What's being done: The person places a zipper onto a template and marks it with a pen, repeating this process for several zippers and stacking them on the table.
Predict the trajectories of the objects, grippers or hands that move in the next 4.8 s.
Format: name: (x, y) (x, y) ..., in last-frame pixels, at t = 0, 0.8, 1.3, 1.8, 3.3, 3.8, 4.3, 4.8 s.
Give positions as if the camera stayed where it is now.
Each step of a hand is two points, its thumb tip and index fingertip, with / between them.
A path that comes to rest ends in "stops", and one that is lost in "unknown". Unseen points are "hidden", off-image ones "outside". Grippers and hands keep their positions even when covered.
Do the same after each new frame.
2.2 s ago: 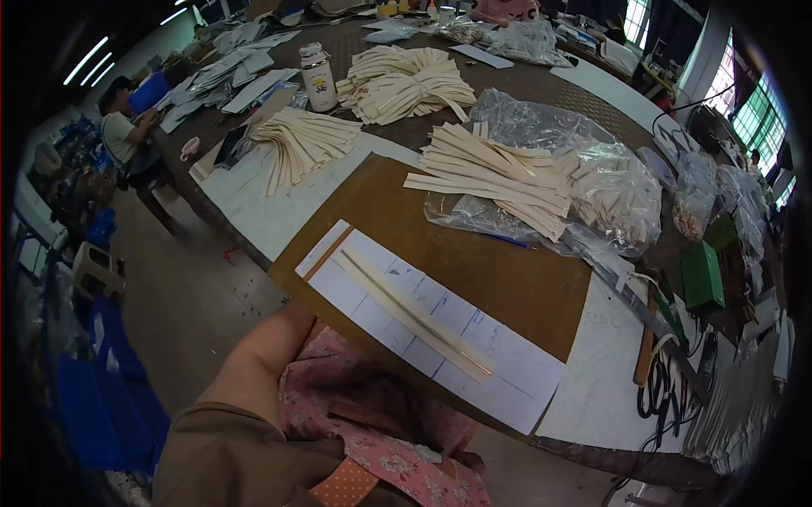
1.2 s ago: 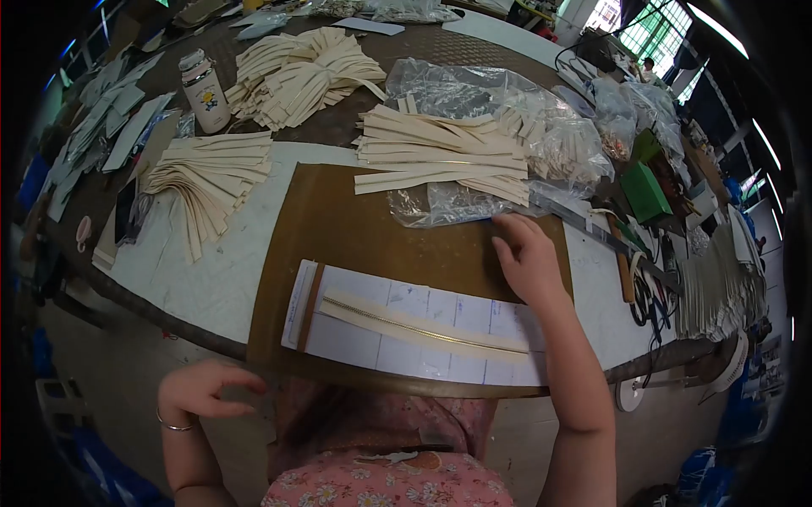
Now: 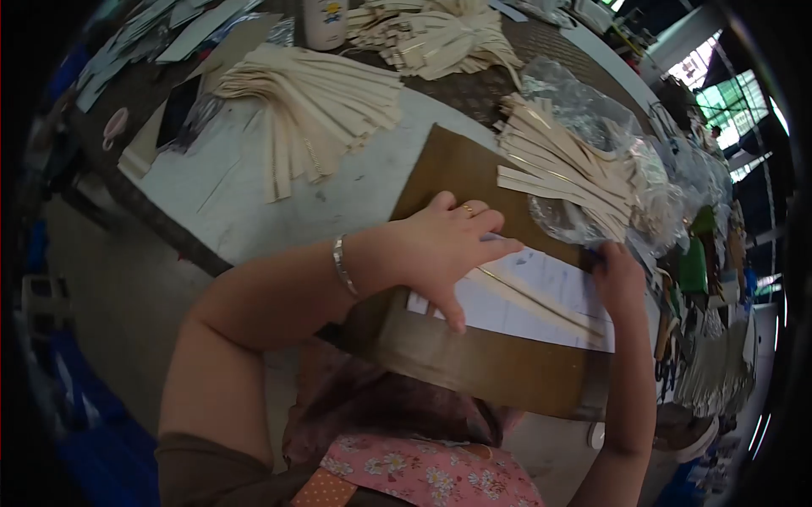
blue pen: (594, 253) (585, 314) (581, 319) (580, 321) (610, 329) (613, 328) (609, 325) (606, 324)
cream zipper with gold teeth: (527, 297) (497, 306) (491, 297) (497, 298) (535, 308) (525, 305) (535, 307) (526, 305)
left hand: (450, 326)/(513, 247) (467, 273)/(501, 222) (456, 264)/(492, 224) (449, 268)/(489, 217) (443, 272)/(484, 216) stops
right hand: (605, 264)/(604, 254) (544, 349)/(559, 298) (551, 329)/(555, 307) (553, 322)/(560, 311) (623, 298)/(598, 322) stops

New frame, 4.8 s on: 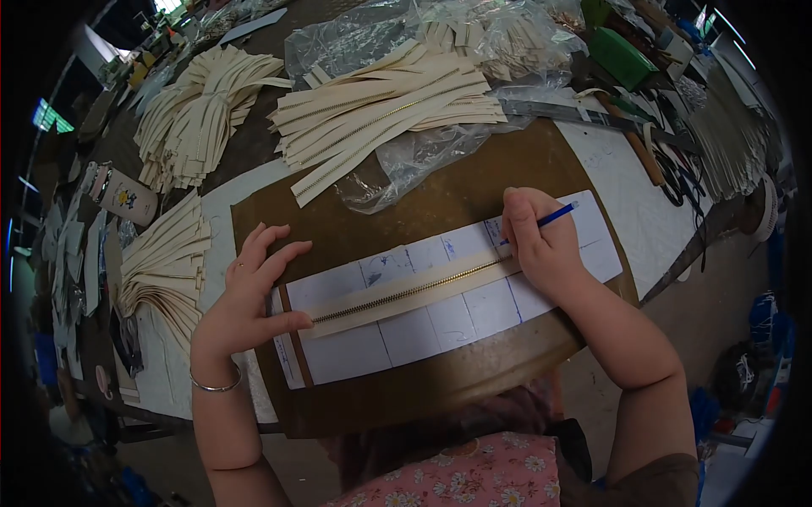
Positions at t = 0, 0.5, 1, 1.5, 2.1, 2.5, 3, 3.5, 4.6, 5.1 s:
blue pen: (542, 222) (541, 230) (538, 236) (539, 240) (409, 181) (363, 175) (368, 341) (361, 344) (580, 260) (555, 257)
cream zipper with gold teeth: (414, 290) (410, 292) (411, 292) (413, 292) (372, 250) (375, 248) (401, 240) stops
cream zipper with gold teeth: (370, 146) (370, 146) (370, 146) (370, 146) (366, 151) (388, 151) (428, 307) (430, 305) (436, 317) (429, 320)
right hand: (507, 192)/(509, 233) (510, 203)/(514, 249) (499, 213)/(513, 256) (493, 225)/(509, 247) (378, 181)/(347, 166) (362, 179)/(319, 170) (347, 343)/(320, 315) (340, 345)/(313, 319) (549, 223)/(544, 215) (534, 220)/(534, 264)

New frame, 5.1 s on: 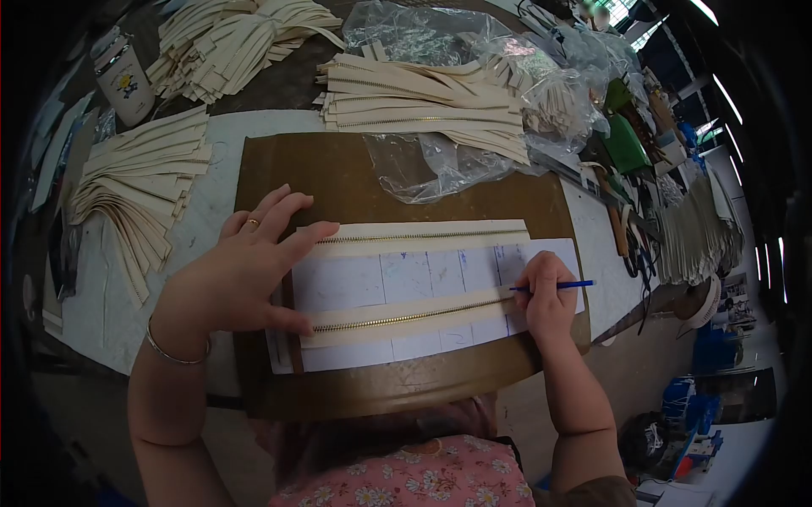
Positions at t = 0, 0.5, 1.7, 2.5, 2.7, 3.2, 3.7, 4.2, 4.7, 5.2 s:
blue pen: (553, 286) (553, 286) (555, 316) (558, 274) (558, 262) (558, 234) (409, 131) hidden hidden hidden
cream zipper with gold teeth: (421, 317) (420, 318) (422, 313) (423, 275) (421, 273) (429, 209) (415, 213) stops
left hand: (302, 333)/(325, 232) (303, 330)/(326, 233) (301, 331)/(328, 234) (320, 316)/(345, 244) (329, 321)/(330, 287) (307, 227)/(305, 204) (284, 193)/(285, 171) (276, 203)/(283, 178) (285, 220)/(289, 196) (289, 224)/(291, 195)
right hand: (548, 253)/(531, 288) (545, 252)/(529, 286) (550, 285)/(533, 317) (442, 211)/(451, 228) (448, 203)/(456, 215) (537, 212)/(536, 186) (400, 126)/(386, 107) (403, 125)/(395, 115) (424, 119)/(422, 110) (569, 98)/(566, 79)

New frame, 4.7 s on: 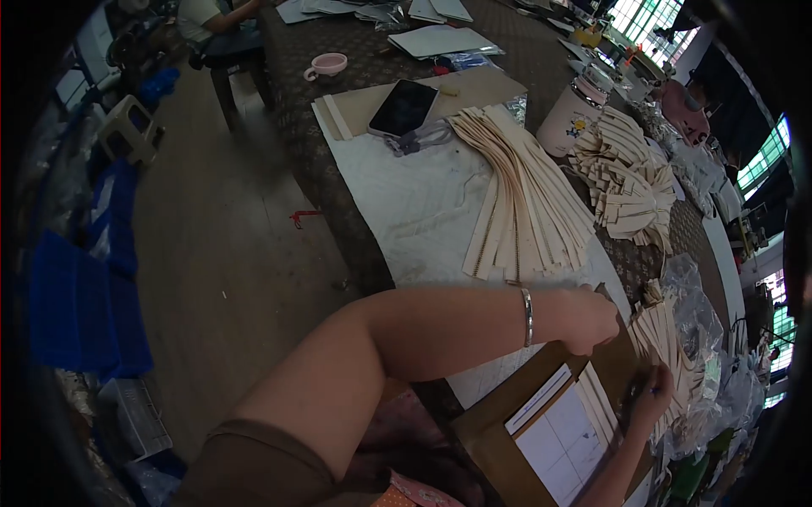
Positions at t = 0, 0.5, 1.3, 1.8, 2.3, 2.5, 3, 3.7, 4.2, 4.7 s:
blue pen: hidden hidden (575, 463) (573, 460) outside outside outside outside outside outside
cream zipper with gold teeth: hidden (684, 441) (529, 456) (528, 462) (521, 458) (517, 454) (520, 452) (515, 448) (519, 449) (513, 444)
left hand: (582, 356)/(592, 346) (577, 358)/(591, 345) (576, 398)/(609, 376) (535, 424)/(599, 389) (535, 424)/(595, 390) (532, 422)/(594, 391) (533, 423)/(595, 392) (526, 419)/(590, 387) (526, 418)/(590, 385) unknown
right hand: (653, 372)/(655, 365) (708, 429)/(716, 418) (563, 444)/(576, 428) (565, 444)/(577, 428) (605, 489)/(610, 486) (601, 488)/(608, 484) outside/(608, 504) (626, 494)/(602, 498) (628, 505)/outside outside

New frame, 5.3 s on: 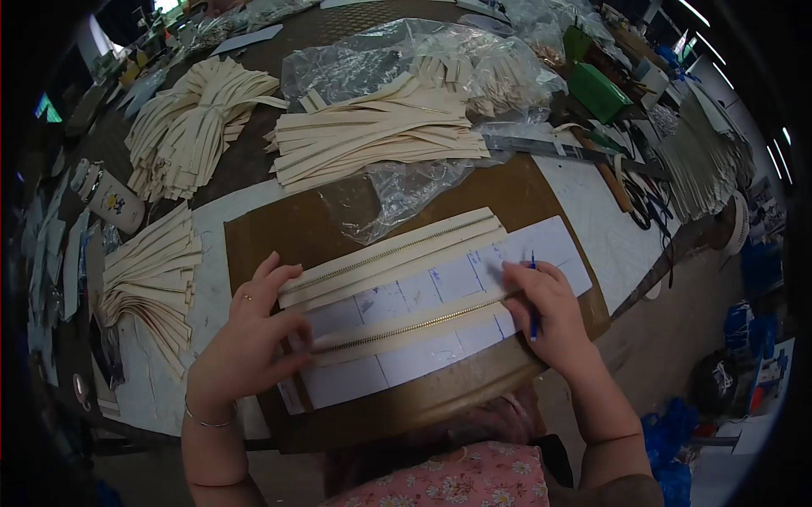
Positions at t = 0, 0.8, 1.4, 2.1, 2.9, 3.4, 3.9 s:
blue pen: (533, 300) (365, 153) (393, 324) (388, 333) (519, 278) (524, 275) hidden
cream zipper with gold teeth: (414, 327) (392, 260) (403, 250) stops
cream zipper with gold teeth: hidden (358, 163) (366, 338) (380, 346) (402, 337) (409, 335) (413, 335)
left hand: (303, 362)/(298, 335) (274, 303)/(276, 274) (285, 314)/(288, 285) (312, 366)/(308, 287) (312, 369)/(312, 287) stops
right hand: (518, 295)/(513, 281) (344, 158)/(338, 148) (365, 333)/(364, 326) (356, 345)/(374, 340) (488, 276)/(496, 267) (508, 255)/(498, 279) unknown

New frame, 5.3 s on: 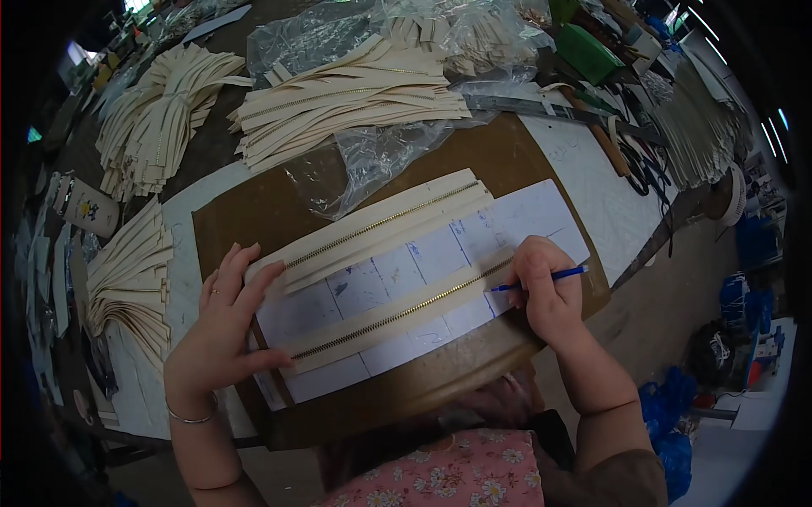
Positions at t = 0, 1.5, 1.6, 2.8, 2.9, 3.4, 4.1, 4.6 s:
blue pen: (539, 279) (346, 119) (349, 114) (384, 320) (392, 319) (494, 258) (487, 267) (517, 243)
cream zipper with gold teeth: (401, 314) (352, 244) (351, 245) (364, 229) stops
cream zipper with gold teeth: hidden (326, 111) (324, 111) (340, 332) (342, 330) (371, 320) (376, 315) (385, 310)
right hand: (530, 250)/(521, 287) (331, 115)/(322, 107) (329, 113)/(320, 104) (353, 323)/(338, 314) (358, 320)/(345, 308) (455, 253)/(456, 235) (456, 285)/(452, 264) (494, 216)/(481, 249)

